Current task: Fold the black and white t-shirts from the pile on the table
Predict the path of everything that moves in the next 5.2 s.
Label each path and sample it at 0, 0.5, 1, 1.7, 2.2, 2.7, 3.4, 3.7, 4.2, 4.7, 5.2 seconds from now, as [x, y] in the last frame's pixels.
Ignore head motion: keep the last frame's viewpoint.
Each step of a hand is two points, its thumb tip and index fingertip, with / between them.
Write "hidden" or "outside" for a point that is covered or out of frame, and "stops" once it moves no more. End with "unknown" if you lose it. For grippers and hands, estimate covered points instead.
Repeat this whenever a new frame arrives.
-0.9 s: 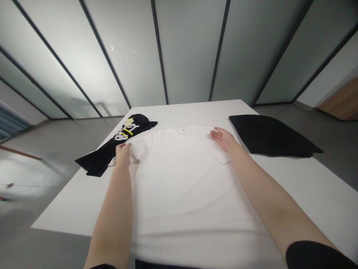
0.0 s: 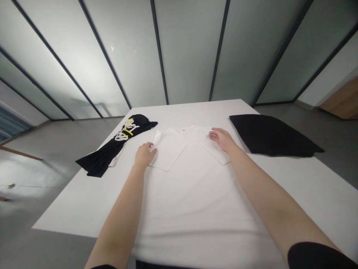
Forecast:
left hand: [155, 149]/[153, 147] [147, 146]/[147, 149] [157, 138]/[155, 140] [155, 133]/[154, 136] [151, 132]/[150, 131] [161, 139]/[159, 136] [161, 142]/[160, 139] [157, 137]/[158, 135] [157, 141]/[156, 136] [158, 138]/[150, 134] [157, 138]/[150, 134]
right hand: [211, 130]/[213, 129] [209, 132]/[210, 132] [210, 131]/[210, 131] [211, 130]/[212, 130] [211, 129]/[212, 130] [207, 137]/[205, 135] [210, 138]/[212, 134] [186, 141]/[184, 135] [157, 176]/[152, 164] [159, 159]/[156, 158] [173, 140]/[173, 141]

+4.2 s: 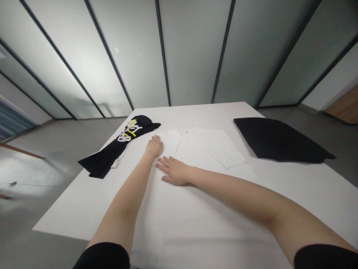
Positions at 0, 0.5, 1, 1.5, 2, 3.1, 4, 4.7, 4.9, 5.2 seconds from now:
white t-shirt: [191, 187] [192, 185] [191, 185] [193, 183] [193, 184] [193, 190] [193, 176] [194, 168] stops
left hand: [161, 143]/[160, 138] [162, 140]/[154, 135] [161, 139]/[154, 135] [164, 126]/[172, 128] [153, 128]/[158, 128] [161, 155]/[163, 151] [169, 146]/[165, 138] [166, 139]/[166, 137] [180, 144]/[176, 138] [179, 149]/[177, 143]
right hand: [162, 179]/[156, 166] [164, 162]/[160, 160] [177, 143]/[177, 143] [197, 137]/[196, 131] [198, 135]/[201, 129] [226, 151]/[226, 144] [213, 145]/[216, 137] [219, 134]/[215, 131] [205, 141]/[203, 135] [200, 149]/[198, 143]

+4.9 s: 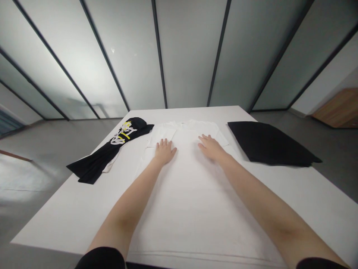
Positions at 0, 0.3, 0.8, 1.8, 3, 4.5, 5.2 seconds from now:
left hand: [174, 148]/[170, 141] [173, 153]/[172, 146] [170, 138]/[174, 141] [150, 156]/[152, 154] [161, 161]/[157, 157] [215, 145]/[212, 139] [199, 141]/[198, 142]
right hand: [199, 145]/[198, 139] [194, 153]/[192, 147] [203, 137]/[202, 136] [227, 149]/[221, 148] [228, 168]/[228, 160] [220, 182]/[211, 167] [220, 202]/[203, 201]

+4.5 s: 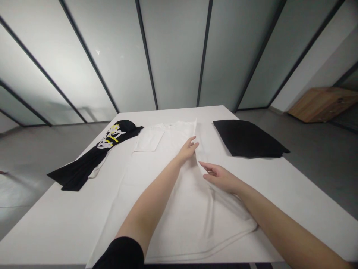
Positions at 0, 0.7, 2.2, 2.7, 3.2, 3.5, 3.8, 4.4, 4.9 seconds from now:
white t-shirt: [171, 173] [169, 175] [165, 174] [165, 175] [165, 175] [165, 175] [165, 175] [164, 173] [162, 163]
left hand: [199, 143]/[197, 137] [184, 140]/[184, 141] [176, 145]/[175, 144] [176, 145]/[175, 145] [175, 145]/[176, 142] [173, 145]/[177, 143] [174, 145]/[177, 143] [198, 158]/[190, 146] unknown
right hand: [202, 177]/[195, 163] [202, 195]/[188, 196] [187, 216]/[175, 219] [185, 244]/[177, 236] [186, 212]/[179, 185] [186, 238]/[178, 213] [194, 241]/[189, 228] [199, 197]/[202, 197] [203, 194]/[204, 193]

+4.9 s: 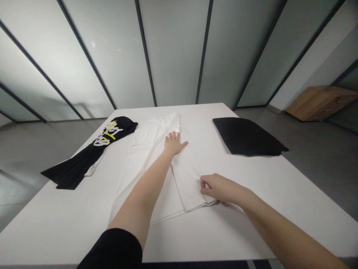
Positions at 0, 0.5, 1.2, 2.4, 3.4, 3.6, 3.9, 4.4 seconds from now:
white t-shirt: [161, 161] [160, 161] [159, 162] [158, 170] [152, 181] [151, 187] stops
right hand: [202, 192]/[204, 192] [191, 204]/[193, 196] [188, 204]/[188, 210] [187, 230]/[173, 196] [184, 203]/[178, 198] unknown

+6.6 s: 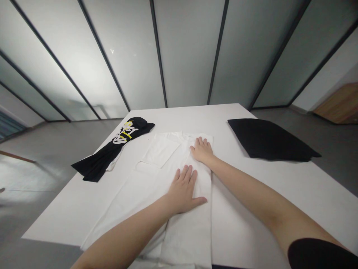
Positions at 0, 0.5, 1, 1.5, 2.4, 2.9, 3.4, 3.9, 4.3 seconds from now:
white t-shirt: [168, 188] [169, 180] [169, 171] [171, 172] [171, 177] [170, 176] [173, 177] [172, 155] [174, 154]
left hand: [207, 199]/[196, 172] [209, 177]/[196, 157] [203, 159]/[190, 146] [209, 193]/[200, 170] [222, 236]/[219, 197] [210, 201]/[205, 190] [210, 204]/[202, 187] [202, 161]/[196, 149] [205, 162]/[198, 149]
right hand: [191, 147]/[197, 139] [190, 138]/[190, 133] [191, 141]/[189, 137] [194, 137]/[191, 134] [189, 135]/[191, 129] [194, 135]/[190, 133] [196, 172]/[193, 160] [191, 141]/[191, 139] [188, 136]/[190, 134]

